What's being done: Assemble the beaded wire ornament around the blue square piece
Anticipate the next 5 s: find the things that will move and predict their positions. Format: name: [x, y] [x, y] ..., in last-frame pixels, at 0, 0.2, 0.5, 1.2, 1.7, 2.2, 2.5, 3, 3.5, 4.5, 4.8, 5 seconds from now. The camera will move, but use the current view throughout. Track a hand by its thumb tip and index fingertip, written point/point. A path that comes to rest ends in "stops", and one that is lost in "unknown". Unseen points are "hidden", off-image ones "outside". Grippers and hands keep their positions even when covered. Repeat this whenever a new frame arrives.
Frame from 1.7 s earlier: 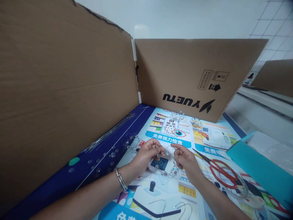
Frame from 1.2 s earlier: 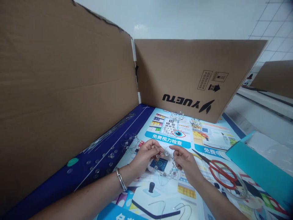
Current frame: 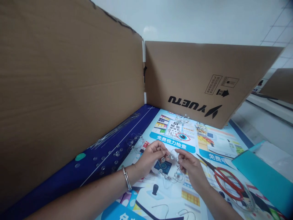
clear beaded wire ornament: [172, 169] [172, 168] [172, 168] [172, 169] [172, 170] [171, 170] [171, 169] [171, 162] [170, 161] [171, 160] [171, 160] [173, 164]
left hand: [167, 151]/[166, 151] [167, 151]/[166, 151] [167, 151]/[166, 151] [168, 151]/[169, 151] [171, 154]/[169, 152] [171, 155]/[169, 151] [171, 154]/[169, 149] [166, 147]/[164, 145] [167, 148]/[165, 146] [165, 147]/[163, 145] [166, 150]/[164, 146] [167, 155]/[166, 147]
right hand: [180, 159]/[177, 151] [180, 160]/[177, 151] [180, 160]/[177, 151] [180, 160]/[177, 151] [179, 160]/[177, 152] [179, 159]/[177, 153] [179, 158]/[177, 151] [174, 166]/[178, 146] [170, 169]/[179, 146] [183, 155]/[179, 154] stops

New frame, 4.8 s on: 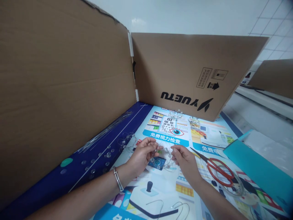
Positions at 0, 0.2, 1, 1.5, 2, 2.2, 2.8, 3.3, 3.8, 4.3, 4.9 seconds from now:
clear beaded wire ornament: [163, 156] [166, 159] [166, 167] [164, 167] [164, 166] [164, 166] [165, 166] [164, 165] [165, 166] [165, 165] [164, 168]
left hand: [158, 146]/[156, 142] [159, 151]/[158, 144] [165, 155]/[165, 155] [164, 154]/[163, 151] [165, 152]/[162, 150] [165, 152]/[162, 149] [164, 152]/[162, 151] [162, 152]/[161, 151] [163, 152]/[162, 151] [162, 153]/[163, 151] [159, 155]/[163, 156]
right hand: [175, 150]/[172, 149] [175, 150]/[172, 149] [173, 152]/[170, 154] [172, 153]/[169, 154] [171, 153]/[169, 153] [172, 153]/[169, 153] [172, 153]/[170, 153] stops

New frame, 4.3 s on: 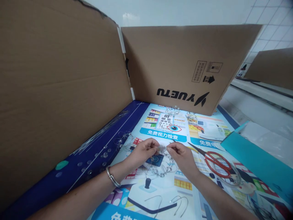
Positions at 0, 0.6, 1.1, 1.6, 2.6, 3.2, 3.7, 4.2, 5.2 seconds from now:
clear beaded wire ornament: [162, 161] [161, 164] [161, 164] [161, 164] [161, 163] [159, 163] [161, 158] [159, 155] [159, 155]
left hand: [159, 149]/[159, 148] [155, 152]/[160, 153] [157, 151]/[160, 152] [157, 151]/[160, 151] [156, 149]/[159, 149] [163, 153]/[164, 153] [156, 144]/[157, 147] [152, 142]/[154, 146] [154, 142]/[155, 145]
right hand: [169, 149]/[168, 149] [169, 149]/[168, 149] [168, 150]/[166, 151] [168, 151]/[165, 150] [168, 149]/[167, 145] [167, 150]/[163, 146] [171, 146]/[169, 142] [168, 156]/[165, 142] [163, 160]/[166, 142]

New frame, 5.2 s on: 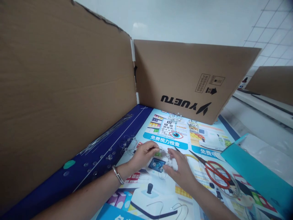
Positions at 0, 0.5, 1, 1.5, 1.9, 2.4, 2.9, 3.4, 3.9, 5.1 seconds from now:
clear beaded wire ornament: [163, 161] [161, 163] [162, 166] [162, 166] [163, 166] [162, 166] [162, 166] [162, 166] [162, 167] [161, 169]
right hand: [166, 166]/[169, 149] [167, 163]/[171, 148] [172, 161]/[168, 156] [174, 158]/[173, 150] [175, 157]/[173, 151] [176, 157]/[173, 151] [176, 157]/[173, 151] [175, 156]/[173, 151] [176, 156]/[173, 151] [169, 165]/[165, 157]

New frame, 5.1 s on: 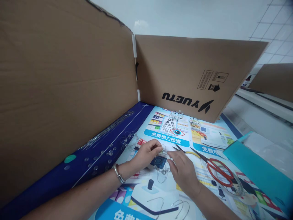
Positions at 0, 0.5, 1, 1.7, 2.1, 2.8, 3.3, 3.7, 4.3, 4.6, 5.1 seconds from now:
clear beaded wire ornament: [162, 165] [161, 164] [164, 166] [166, 164] [165, 164] [161, 159] [159, 157] stops
left hand: [162, 148]/[161, 151] [162, 148]/[162, 151] [164, 151]/[164, 154] [164, 150]/[163, 153] [163, 149]/[162, 152] [158, 141]/[157, 145] [156, 141]/[156, 144] [156, 139]/[156, 144] [157, 139]/[156, 144] stops
right hand: [171, 161]/[167, 153] [168, 159]/[171, 150] [165, 165]/[167, 152] [172, 159]/[169, 154] [169, 162]/[169, 153] [167, 171]/[165, 148] [166, 171]/[162, 153] [164, 172]/[161, 157] [168, 164]/[165, 160] [169, 164]/[165, 162] [167, 167]/[164, 160]

